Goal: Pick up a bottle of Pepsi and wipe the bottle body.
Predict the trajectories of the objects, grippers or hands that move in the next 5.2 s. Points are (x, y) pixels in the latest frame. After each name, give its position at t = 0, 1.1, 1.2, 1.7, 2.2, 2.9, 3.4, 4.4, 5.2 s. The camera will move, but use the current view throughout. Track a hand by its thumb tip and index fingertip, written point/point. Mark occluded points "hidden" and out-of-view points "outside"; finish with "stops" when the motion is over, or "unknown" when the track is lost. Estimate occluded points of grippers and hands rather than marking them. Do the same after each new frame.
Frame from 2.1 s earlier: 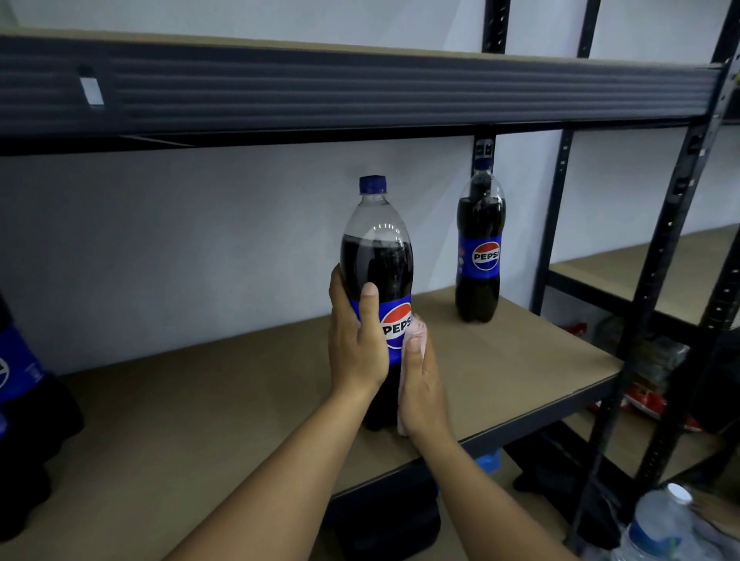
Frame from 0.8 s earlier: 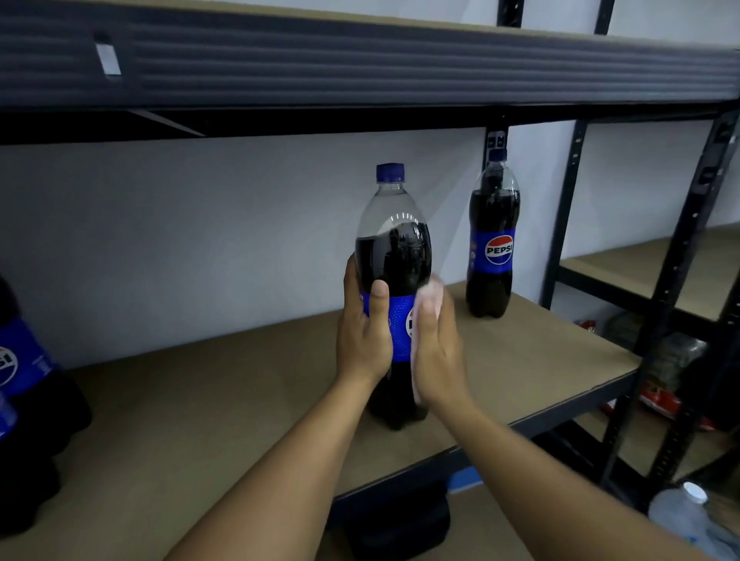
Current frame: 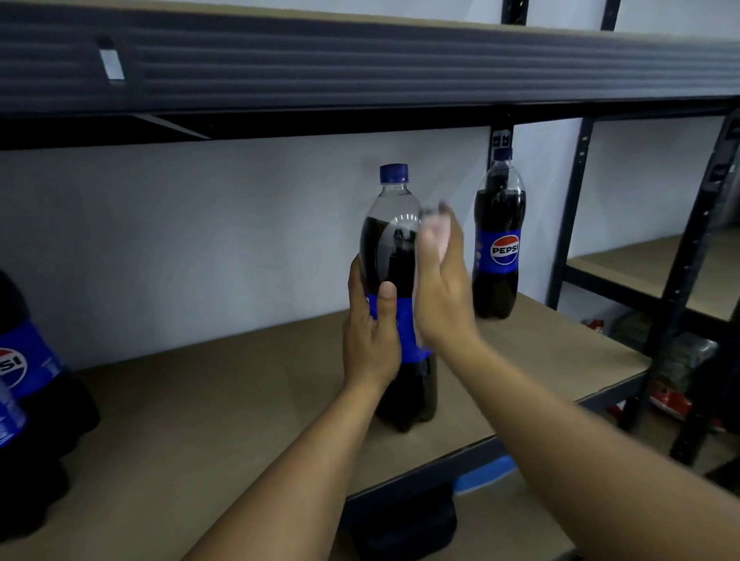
pink cloth: (431, 243) (433, 352) (433, 351) (431, 336) (431, 294) (428, 256) (433, 344) (421, 219) (394, 167)
left hand: (385, 282)/(363, 253) (401, 287)/(353, 250) (410, 287)/(354, 250) (393, 283)/(361, 252) (394, 286)/(361, 253) (393, 279)/(357, 253) (400, 288)/(353, 253) (396, 284)/(354, 257) unknown
right hand: (427, 224)/(445, 198) (435, 337)/(426, 313) (436, 338)/(428, 314) (425, 323)/(430, 293) (426, 286)/(430, 254) (421, 260)/(436, 224) (432, 332)/(419, 312) (407, 205)/(423, 180) (397, 164)/(410, 132)

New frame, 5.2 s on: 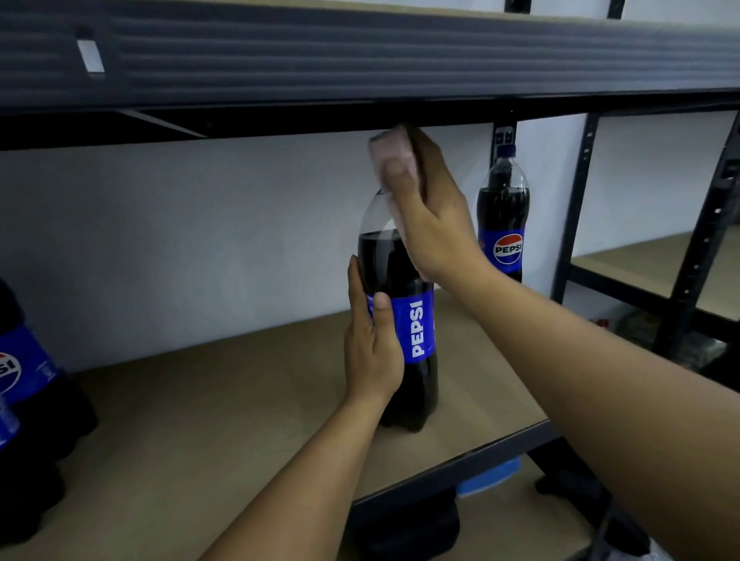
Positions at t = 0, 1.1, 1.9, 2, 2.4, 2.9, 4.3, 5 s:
pink cloth: (394, 164) (433, 345) (406, 192) (428, 243) (433, 247) (434, 332) (443, 337) (444, 342)
right hand: (396, 161)/(411, 128) (427, 336)/(422, 310) (406, 193)/(423, 155) (417, 249)/(433, 213) (429, 228)/(430, 206) (434, 320)/(432, 288) (437, 333)/(447, 302) (442, 327)/(432, 305)

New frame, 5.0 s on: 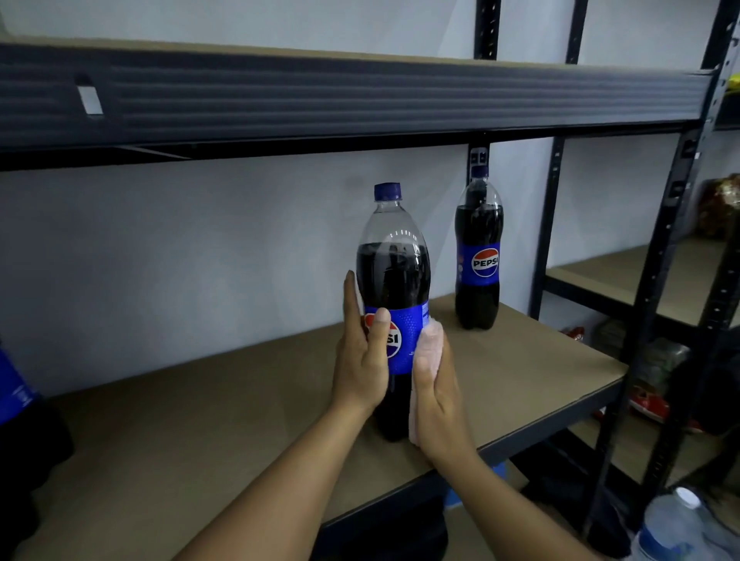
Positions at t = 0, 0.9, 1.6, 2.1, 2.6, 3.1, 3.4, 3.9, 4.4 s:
large Pepsi bottle: (394, 318) (435, 315) (508, 324) (509, 327) (505, 328) (492, 322) (469, 317) (405, 315) (402, 318)
pink cloth: (427, 355) (452, 352) (588, 204) (576, 195) (573, 196) (560, 194) (520, 229) (443, 343) (476, 382)
left hand: (384, 307)/(352, 270) (437, 301)/(399, 257) (524, 335)/(485, 266) (510, 340)/(476, 271) (516, 337)/(478, 266) (524, 334)/(471, 267) (478, 323)/(430, 266) (398, 305)/(373, 271) (403, 316)/(373, 282)
right hand: (424, 341)/(415, 320) (451, 334)/(458, 310) (567, 189)/(567, 189) (554, 183)/(547, 170) (554, 177)/(551, 173) (544, 174)/(542, 175) (516, 228)/(529, 202) (448, 331)/(442, 313) (424, 362)/(421, 340)

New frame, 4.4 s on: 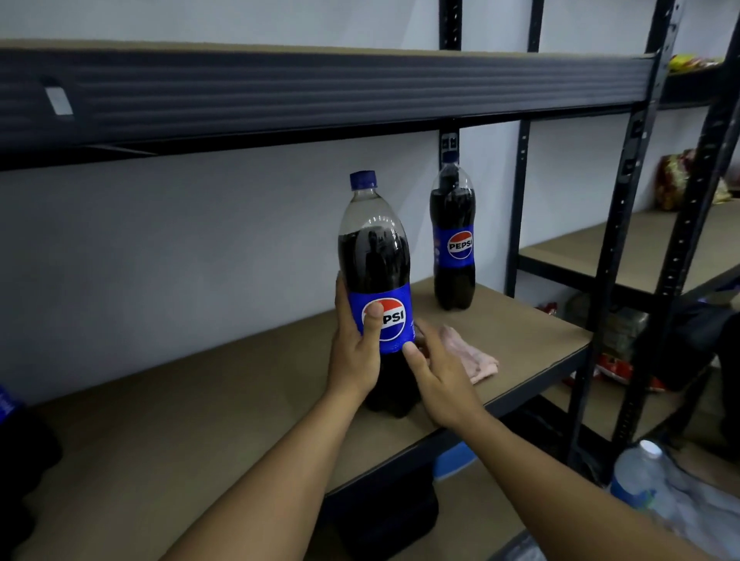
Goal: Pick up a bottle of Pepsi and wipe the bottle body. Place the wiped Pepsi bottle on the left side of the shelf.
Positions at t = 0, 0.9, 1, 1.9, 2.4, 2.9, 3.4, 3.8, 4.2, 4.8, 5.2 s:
large Pepsi bottle: (379, 301) (226, 323) (195, 332) (68, 354) (55, 352) (50, 351) (46, 367) stops
large Pepsi bottle: (454, 236) (454, 236) (454, 236) (454, 236) (454, 236) (454, 236) (454, 236) (454, 236) (455, 232) (381, 260) (358, 296)
left hand: (380, 299)/(350, 269) (237, 389)/(200, 343) (206, 402)/(168, 356) (80, 418)/(32, 408) (78, 418)/(26, 405) (89, 438)/(23, 429) (266, 351)/(270, 353) (418, 262)/(410, 263) (457, 231)/(436, 216) (382, 262)/(359, 240) (356, 295)/(330, 259)
right hand: (403, 342)/(400, 322) (238, 381)/(241, 346) (205, 389)/(214, 349) (97, 410)/(109, 368) (95, 411)/(101, 370) (108, 420)/(115, 405) (296, 351)/(298, 355) (463, 262)/(465, 270) (466, 245)/(468, 234) (394, 282)/(396, 265) (391, 298)/(390, 279)

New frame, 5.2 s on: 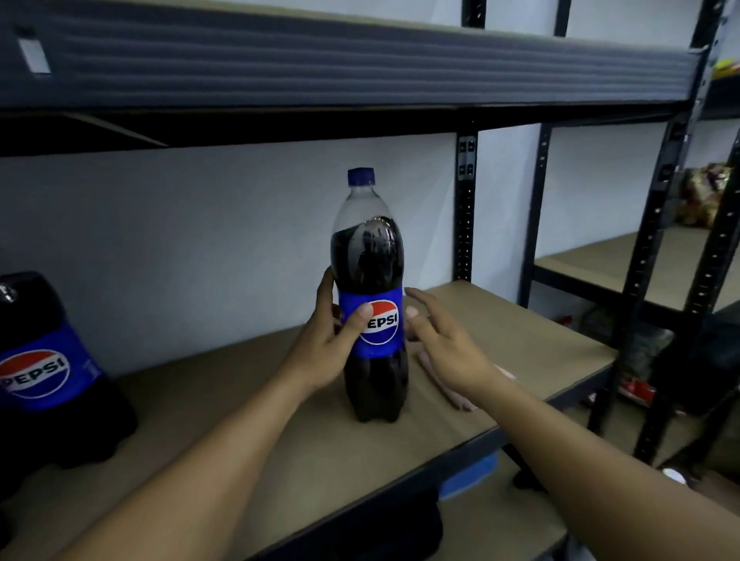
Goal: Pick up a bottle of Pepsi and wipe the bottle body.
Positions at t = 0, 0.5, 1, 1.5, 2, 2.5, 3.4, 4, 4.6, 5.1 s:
large Pepsi bottle: (371, 303) (380, 315) (394, 313) (390, 311) (395, 309) (396, 313) (397, 308) (403, 308) stops
pink cloth: (453, 387) (451, 358) (428, 335) (394, 200) (423, 213) (434, 345) (434, 249) (438, 338) (438, 331) (411, 171)
left hand: (369, 302)/(342, 262) (375, 302)/(345, 275) (395, 293)/(356, 274) (388, 295)/(356, 273) (395, 299)/(359, 269) (395, 299)/(364, 271) (383, 293)/(355, 266) (399, 287)/(366, 261) (397, 284)/(362, 262) (396, 288)/(366, 268)
right hand: (407, 306)/(405, 286) (458, 367)/(458, 348) (451, 308)/(430, 333) (384, 194)/(401, 172) (419, 189)/(418, 185) (426, 314)/(410, 307) (425, 228)/(421, 221) (431, 312)/(424, 294) (434, 315)/(429, 294) (401, 170)/(432, 135)

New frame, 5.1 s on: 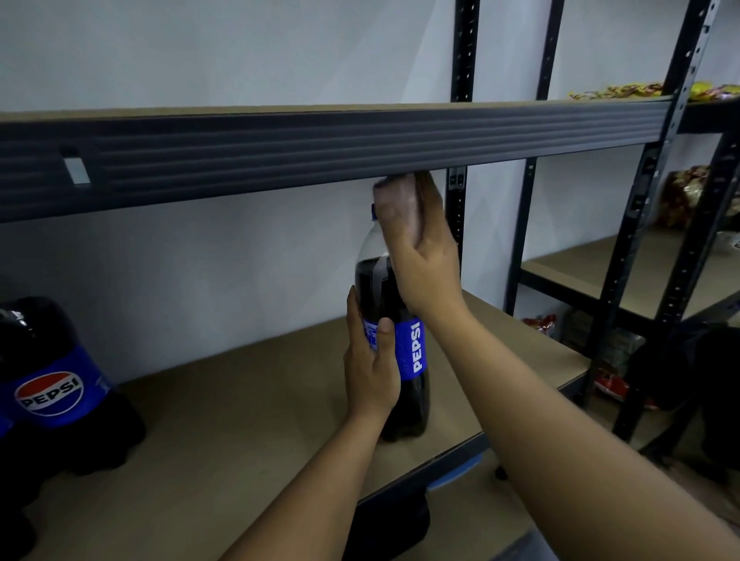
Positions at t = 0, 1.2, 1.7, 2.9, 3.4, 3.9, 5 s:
pink cloth: (399, 211) (424, 359) (418, 270) (427, 361) (412, 239) (427, 333) (427, 356)
left hand: (385, 311)/(357, 291) (405, 316)/(365, 281) (388, 311)/(355, 281) (404, 318)/(347, 281) (392, 314)/(354, 284) (385, 315)/(356, 282) (399, 310)/(363, 275)
right hand: (389, 210)/(418, 173) (416, 348)/(425, 324) (411, 273)/(414, 249) (431, 347)/(422, 326) (408, 228)/(412, 207) (427, 313)/(408, 299) (424, 348)/(428, 321)

